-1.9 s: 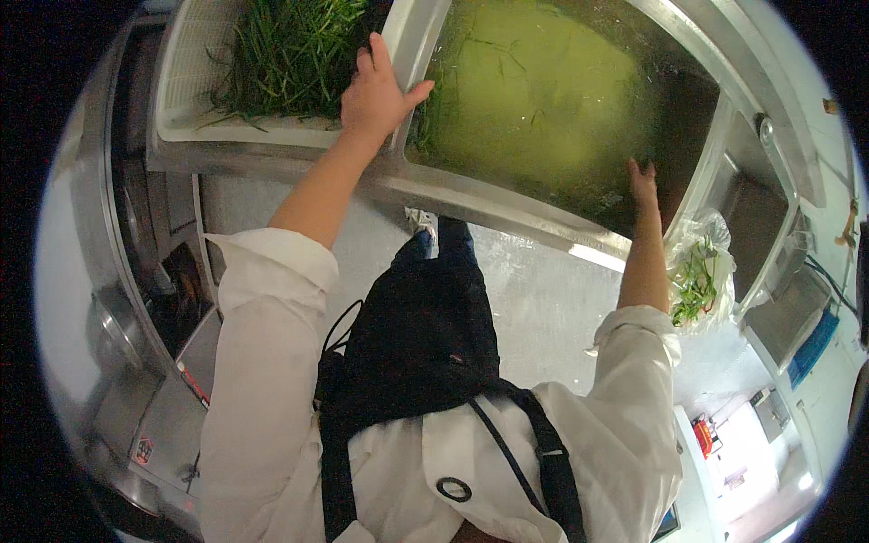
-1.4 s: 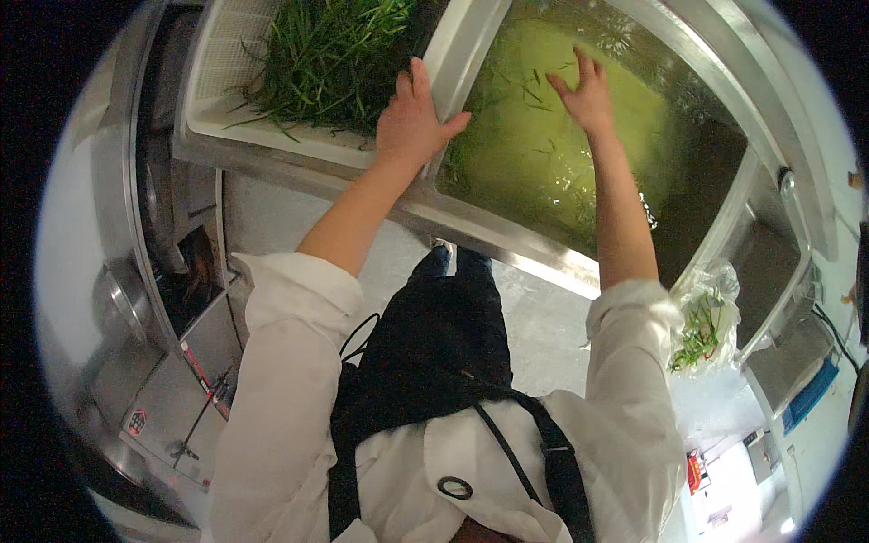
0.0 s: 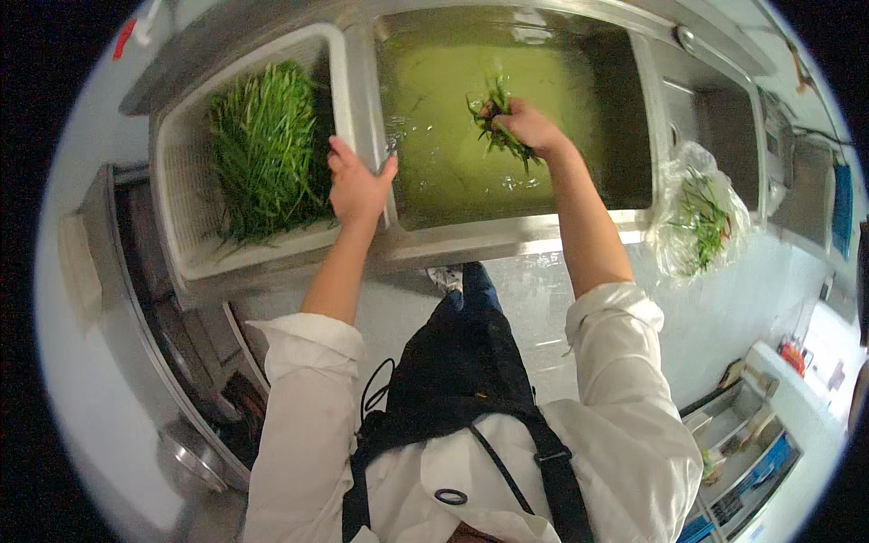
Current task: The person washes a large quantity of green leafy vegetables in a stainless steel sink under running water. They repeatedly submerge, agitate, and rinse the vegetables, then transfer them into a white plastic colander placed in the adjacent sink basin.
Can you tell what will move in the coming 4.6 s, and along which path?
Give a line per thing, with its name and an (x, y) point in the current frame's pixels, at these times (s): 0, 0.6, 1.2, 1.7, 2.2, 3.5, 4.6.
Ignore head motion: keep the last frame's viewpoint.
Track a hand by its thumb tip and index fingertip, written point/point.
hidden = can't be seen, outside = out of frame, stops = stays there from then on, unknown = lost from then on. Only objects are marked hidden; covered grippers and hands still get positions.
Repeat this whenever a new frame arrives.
larger handful of green leaf scraps: (500, 122) (743, 188) hidden hidden hidden hidden hidden
small handful of green leaf scraps: hidden hidden hidden hidden (427, 128) (454, 79) (741, 200)
right hand: (490, 122)/(484, 117) (739, 185)/(743, 172) (651, 141)/(655, 128) (437, 89)/(461, 59) (424, 130)/(429, 128) (435, 92)/(444, 82) (727, 201)/(733, 192)

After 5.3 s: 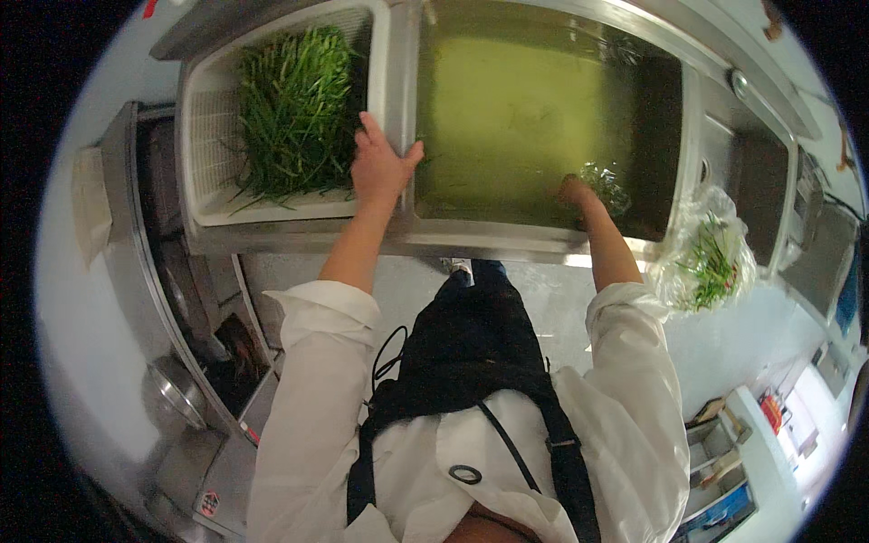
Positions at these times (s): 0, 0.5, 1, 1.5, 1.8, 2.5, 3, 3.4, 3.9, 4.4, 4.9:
round metal drain stopper: (541, 125) (541, 125) (541, 125) (541, 125) (541, 125) hidden hidden (532, 124) (546, 142) (626, 53) (662, 31)
right hand: (553, 193)/(559, 186) (436, 163)/(438, 156) (556, 65)/(575, 59) (507, 43)/(510, 46) (428, 56)/(427, 57) (520, 95)/(540, 69) (557, 143)/(563, 138) (526, 120)/(532, 117) (538, 137)/(545, 138) (620, 54)/(628, 62) (599, 103)/(621, 85)

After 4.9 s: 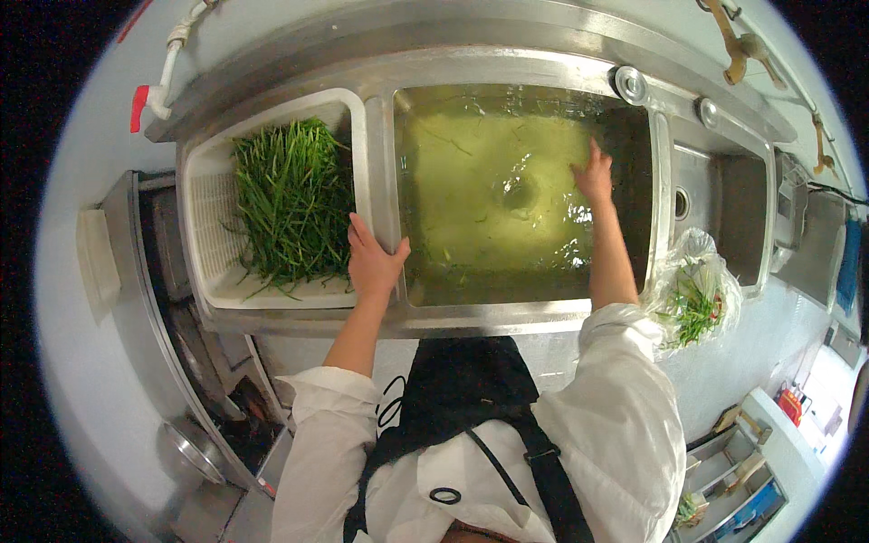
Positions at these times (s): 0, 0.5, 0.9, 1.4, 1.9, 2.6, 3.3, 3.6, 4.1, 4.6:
right hand: (573, 162)/(593, 140) (506, 203)/(508, 188) (533, 251)/(541, 245) (458, 181)/(461, 169) (554, 223)/(558, 212) (490, 135)/(489, 121) (477, 268)/(470, 251) (437, 184)/(433, 165) (575, 191)/(577, 175) (439, 239)/(435, 223)

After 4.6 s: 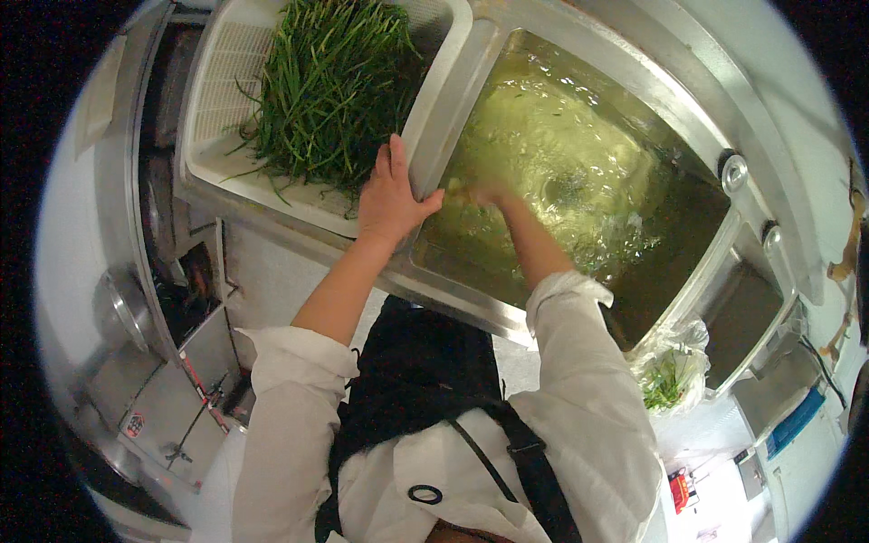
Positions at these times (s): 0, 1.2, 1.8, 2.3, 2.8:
brass faucet: (843, 278) (843, 278) (843, 278) (861, 302) (855, 263)
left hand: (436, 192)/(391, 134) (456, 183)/(418, 115) (440, 186)/(394, 128) stops
right hand: (465, 192)/(467, 173) (587, 138)/(589, 126) (495, 212)/(502, 192) (806, 249)/(829, 263) unknown

